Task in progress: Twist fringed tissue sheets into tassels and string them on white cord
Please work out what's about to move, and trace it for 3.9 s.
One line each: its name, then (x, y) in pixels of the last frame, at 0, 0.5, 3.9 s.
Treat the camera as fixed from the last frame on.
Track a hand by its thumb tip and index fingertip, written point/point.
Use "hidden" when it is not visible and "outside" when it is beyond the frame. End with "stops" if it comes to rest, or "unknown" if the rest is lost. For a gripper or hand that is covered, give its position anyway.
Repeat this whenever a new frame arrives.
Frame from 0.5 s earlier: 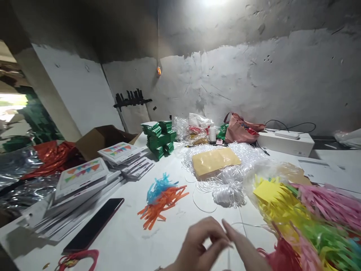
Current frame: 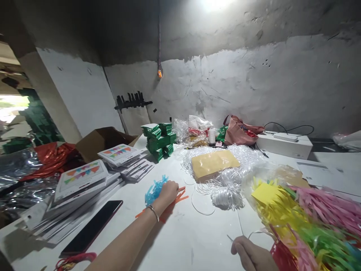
orange tissue tassel: (174, 200) (200, 253) (202, 258)
blue tissue tassel: (155, 190) (155, 190) (224, 245)
white cord: (239, 229) (243, 231) (245, 241)
left hand: (184, 180)/(183, 175) (198, 228)/(202, 232) (213, 237)/(207, 241)

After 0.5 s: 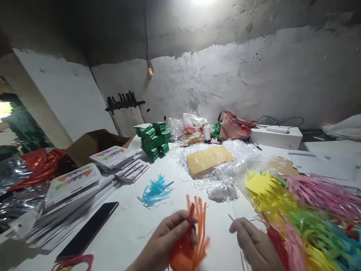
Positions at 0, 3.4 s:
blue tissue tassel: (156, 192) (214, 233)
white cord: (234, 220) (235, 228)
left hand: (190, 220)/(194, 224) (203, 227)/(200, 232)
right hand: (237, 223)/(230, 237) (233, 233)/(228, 234)

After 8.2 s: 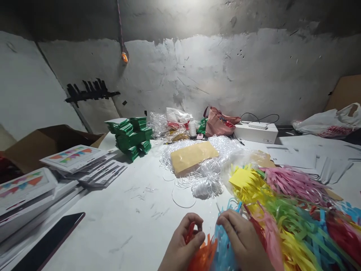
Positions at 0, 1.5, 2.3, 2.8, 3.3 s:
orange tissue tassel: (203, 254) (210, 249) (212, 254) (210, 255) (207, 264)
blue tissue tassel: (225, 245) (228, 217) stops
white cord: (210, 224) (214, 231) (217, 235) (219, 235) (216, 232)
left hand: (204, 233)/(201, 230) (208, 238)/(218, 241) (210, 247)/(221, 251) (212, 245)/(212, 243) (211, 242)/(209, 243)
right hand: (220, 221)/(217, 233) (209, 235)/(205, 232) (213, 240)/(210, 243) (214, 240)/(215, 245) (210, 235)/(210, 244)

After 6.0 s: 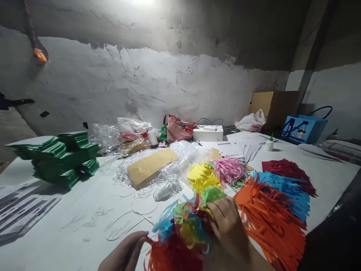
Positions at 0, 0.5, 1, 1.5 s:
red tissue tassel: (176, 254) (153, 256) (151, 267) hidden
blue tissue tassel: (165, 224) (149, 230) (144, 242) (154, 234)
bunch of multicolored strung tassels: (193, 224) (183, 230) (174, 237) (179, 222)
right hand: (211, 212)/(205, 209) (209, 214)/(203, 213) (191, 229)/(189, 230) (192, 232)/(189, 236)

